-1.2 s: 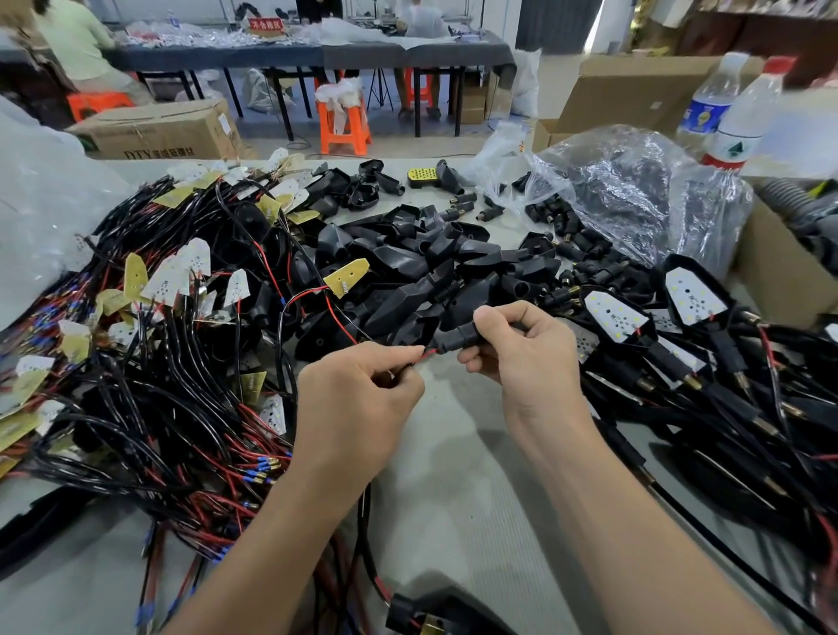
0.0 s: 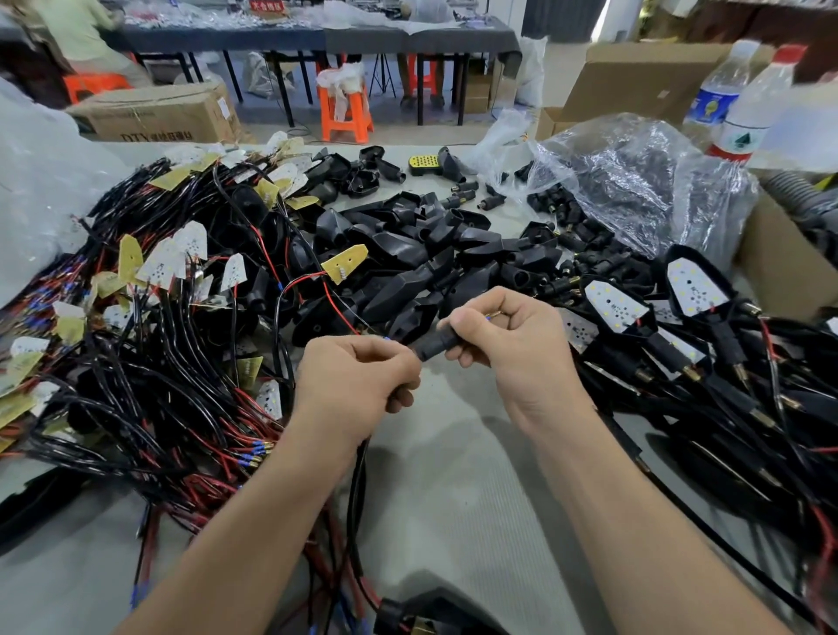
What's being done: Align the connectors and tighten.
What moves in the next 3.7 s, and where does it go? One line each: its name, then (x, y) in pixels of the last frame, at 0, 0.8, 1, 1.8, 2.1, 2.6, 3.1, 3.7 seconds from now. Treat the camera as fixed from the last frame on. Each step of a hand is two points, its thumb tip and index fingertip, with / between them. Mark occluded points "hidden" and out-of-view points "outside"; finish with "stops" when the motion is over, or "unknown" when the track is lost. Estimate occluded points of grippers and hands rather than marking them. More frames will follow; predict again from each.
black turn-signal housing with LED board and cable: (439, 618) (431, 618) (430, 587) (395, 386) (396, 353) (388, 372) (393, 337) (518, 295)
black connector stem with brass thread: (436, 342) (435, 351) (482, 400) (457, 325) (454, 329) (438, 341) (446, 315) (602, 264)
left hand: (411, 368)/(418, 370) (441, 365)/(435, 373) (476, 423)/(472, 453) (412, 346)/(435, 342) (415, 359)/(431, 329) (393, 334)/(426, 338) (376, 322)/(402, 313) (505, 312)/(511, 337)
right hand: (455, 317)/(462, 324) (471, 297)/(462, 308) (571, 258)/(564, 268) (463, 317)/(460, 305) (469, 330)/(470, 305) (440, 342)/(441, 328) (452, 317)/(457, 298) (636, 256)/(617, 241)

